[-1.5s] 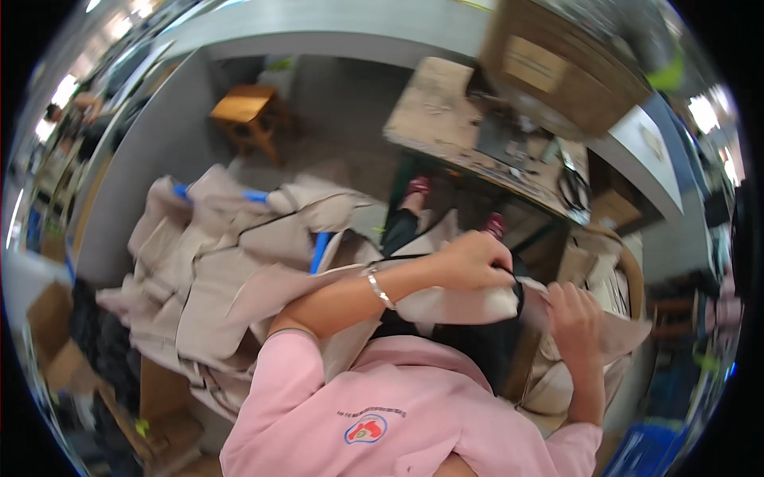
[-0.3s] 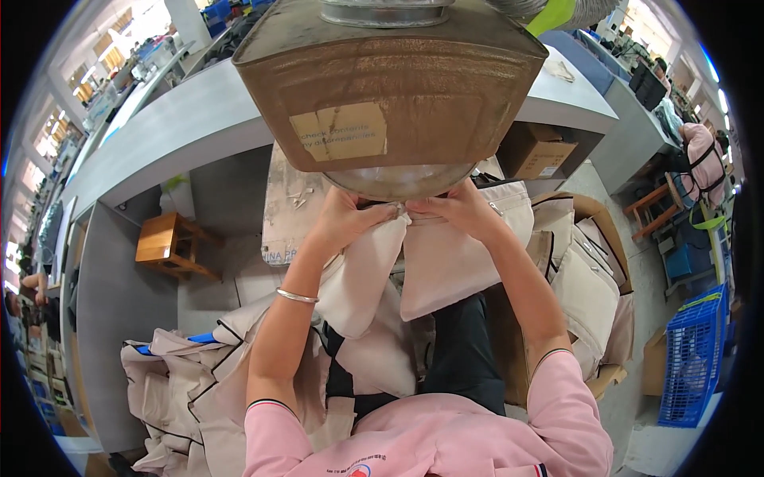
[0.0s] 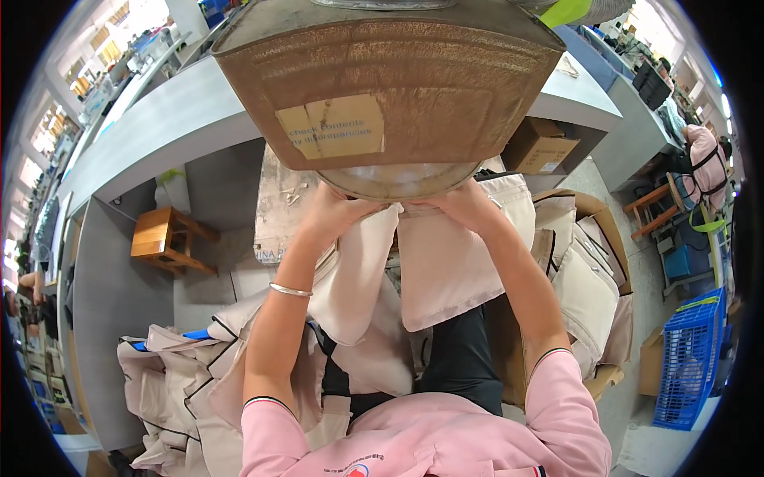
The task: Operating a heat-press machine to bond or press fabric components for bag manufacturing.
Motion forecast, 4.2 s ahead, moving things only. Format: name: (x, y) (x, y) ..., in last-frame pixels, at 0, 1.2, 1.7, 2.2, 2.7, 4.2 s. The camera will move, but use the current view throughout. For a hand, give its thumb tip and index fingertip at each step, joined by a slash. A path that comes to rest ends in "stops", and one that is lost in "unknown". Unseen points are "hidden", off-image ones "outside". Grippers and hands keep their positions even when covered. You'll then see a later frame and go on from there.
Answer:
beige fabric panel with black trim: (460, 262) (569, 308) hidden hidden hidden hidden
beige fabric panel with black trim: (355, 277) (401, 300) (455, 327) (523, 377) (578, 382) (475, 234)
beige fabric panel with black trim: hidden (300, 406) (300, 416) (334, 415) (469, 410) (393, 283)
left hand: (387, 201)/(384, 180) (477, 285)/(467, 276) (396, 365)/(392, 350) (448, 356)/(450, 350) (432, 303)/(443, 280) (373, 196)/(370, 178)
right hand: (409, 195)/(405, 179) (543, 274)/(546, 238) (536, 319)/(525, 301) (592, 342)/(580, 307) (474, 305)/(465, 297) (445, 178)/(439, 166)

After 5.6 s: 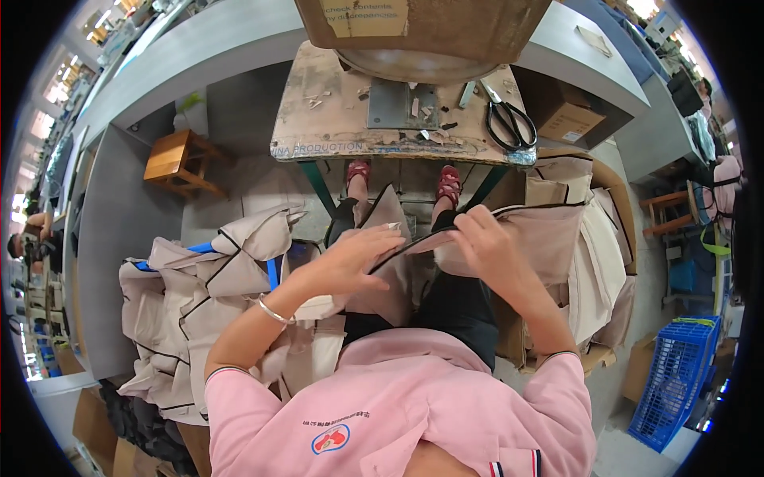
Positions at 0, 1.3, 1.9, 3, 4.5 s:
beige fabric panel with black trim: (531, 244) (483, 157) (492, 149) (603, 243) hidden
beige fabric panel with black trim: (334, 292) (361, 160) (354, 163) (446, 248) (478, 155)
beige fabric panel with black trim: hidden hidden hidden (340, 319) (369, 191)
left hand: (389, 272)/(408, 233) (395, 105)/(398, 98) (367, 90)/(373, 83) (478, 206)/(483, 214) (382, 107)/(381, 105)
right hand: (451, 236)/(460, 230) (476, 99)/(482, 96) (502, 88)/(506, 87) (435, 286)/(440, 283) (455, 98)/(457, 89)

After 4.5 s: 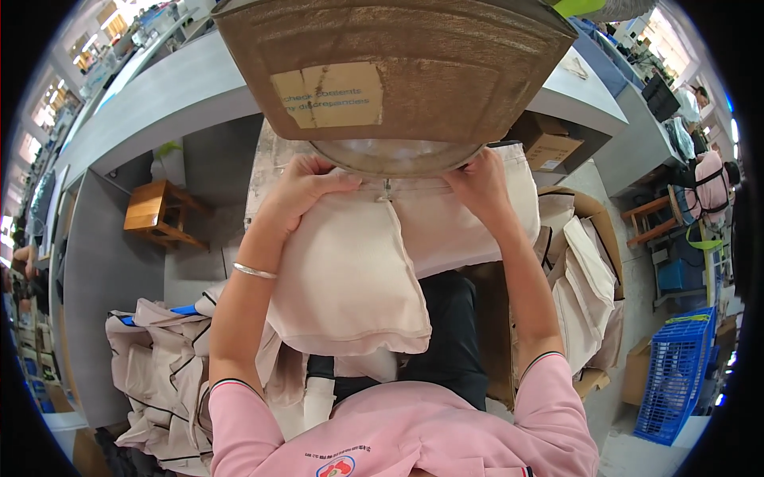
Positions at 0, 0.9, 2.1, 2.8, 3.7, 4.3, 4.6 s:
beige fabric panel with black trim: (460, 227) (575, 316) hidden hidden hidden hidden hidden
beige fabric panel with black trim: (349, 274) (417, 306) (461, 225) (463, 223) (581, 295) stops
beige fabric panel with black trim: hidden hidden (352, 237) (353, 231) (437, 267) (429, 295) (428, 252)
beige fabric panel with black trim: hidden hidden hidden hidden hidden (317, 314) (348, 255)
left hand: (357, 180)/(356, 175) (466, 241)/(435, 230) (369, 192)/(370, 199) (358, 167)/(365, 177) (471, 235)/(467, 230) (375, 289)/(377, 266) (372, 198)/(377, 198)
right hand: (434, 163)/(435, 151) (564, 245)/(563, 230) (452, 169)/(467, 166) (463, 157)/(464, 138) (437, 306)/(428, 295) (450, 254)/(456, 233) (447, 190)/(461, 176)

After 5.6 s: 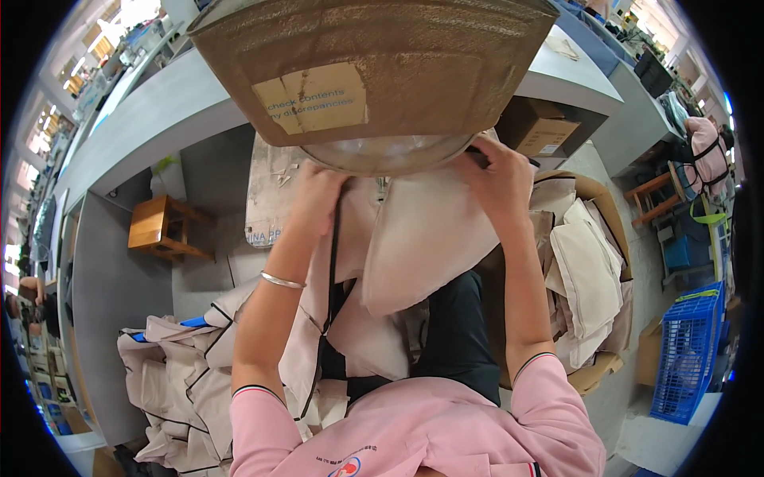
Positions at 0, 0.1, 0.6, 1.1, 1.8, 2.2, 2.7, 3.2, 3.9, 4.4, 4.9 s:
beige fabric panel with black trim: (430, 233) (439, 227) (534, 272) (586, 259) (602, 243) hidden hidden hidden hidden hidden hidden
beige fabric panel with black trim: (349, 238) (350, 236) (421, 343) (440, 368) (390, 369) (388, 350) (470, 337) (489, 335) (510, 246) (473, 208) (473, 205)
beige fabric panel with black trim: hidden hidden hidden hidden (292, 376) (292, 376) (327, 338) (333, 424) (351, 333) (355, 292) (356, 286)
left hand: (351, 158)/(357, 153) (340, 156)/(346, 152) (372, 273)/(372, 266) (397, 304)/(395, 298) (446, 320)/(443, 310) (491, 341)/(493, 332) (396, 351)/(388, 336) (370, 391)/(374, 380) (377, 225)/(378, 220) (371, 176)/(375, 168) (349, 156)/(353, 151)
right hand: (457, 155)/(464, 144) (465, 164)/(473, 150) (578, 246)/(590, 246) (597, 256)/(607, 251) (581, 270)/(590, 258) (403, 364)/(389, 347) (424, 339)/(427, 331) (416, 323)/(423, 319) (443, 206)/(451, 199) (432, 164)/(439, 160) (442, 147)/(455, 146)

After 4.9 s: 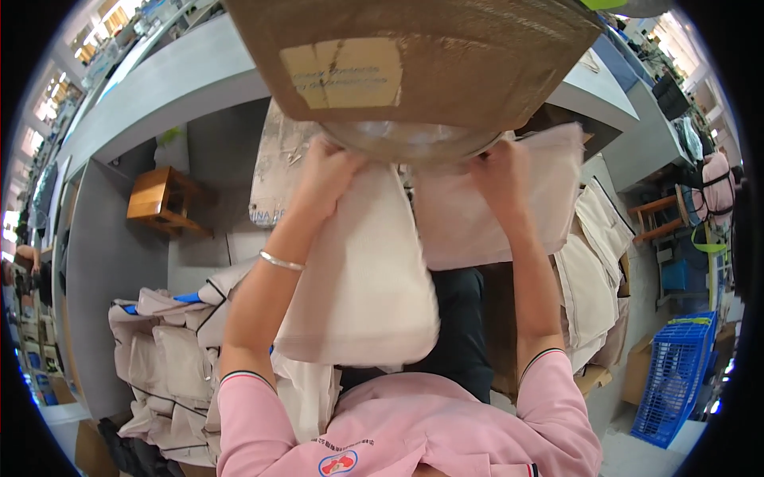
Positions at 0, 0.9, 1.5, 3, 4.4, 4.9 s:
beige fabric panel with black trim: (495, 203) (562, 324) hidden hidden hidden hidden
beige fabric panel with black trim: (361, 274) (394, 333) (488, 309) (476, 226) (590, 307) (590, 307)
beige fabric panel with black trim: hidden (295, 392) (319, 406) (409, 267) (437, 307) (463, 301)
left hand: (366, 139)/(370, 135) (486, 268)/(479, 251) (383, 329)/(382, 321) (391, 168)/(392, 151) (490, 231)/(477, 215) (363, 314)/(351, 316)
right hand: (462, 141)/(474, 142) (486, 308)/(477, 291) (542, 268)/(539, 257) (432, 159)/(429, 143) (435, 316)/(422, 305) (402, 344)/(405, 340)

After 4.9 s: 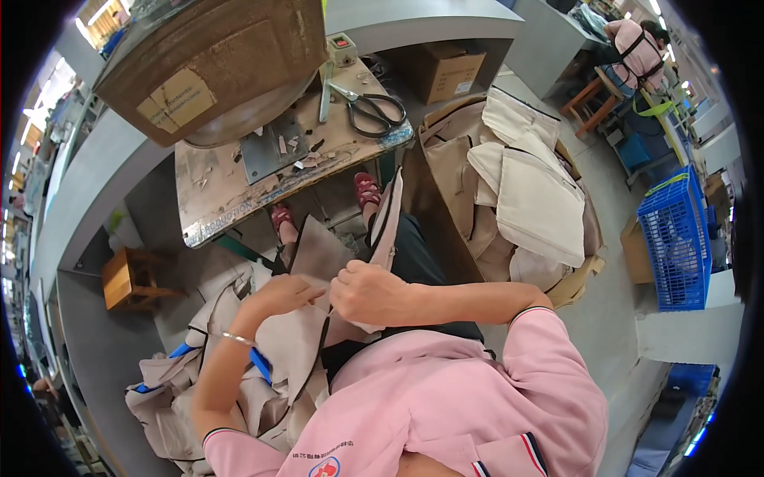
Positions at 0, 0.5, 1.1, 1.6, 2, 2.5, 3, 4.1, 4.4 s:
beige fabric panel with black trim: (384, 238) (402, 186) (349, 155) (352, 147) (355, 141) (421, 138) (501, 185) hidden hidden
beige fabric panel with black trim: (292, 340) (323, 357) (286, 256) (288, 234) (290, 225) (278, 259) (346, 243) (359, 163) (362, 164)
beige fabric panel with black trim: hidden hidden hidden hidden hidden hidden (252, 336) (257, 246) (255, 226)
left hand: (314, 293)/(308, 300) (311, 322)/(312, 315) (285, 182)/(278, 174) (274, 160)/(273, 146) (268, 157)/(263, 140) (268, 186)/(265, 189) (358, 165)/(337, 161) (274, 172)/(276, 168) (267, 155)/(263, 140)
right hand: (351, 301)/(351, 297) (338, 230)/(342, 227) (313, 138)/(315, 131) (316, 122)/(313, 112) (316, 115)/(313, 104) (418, 86)/(424, 82) (418, 170)/(407, 159) (327, 117)/(339, 103) (333, 107)/(332, 91)

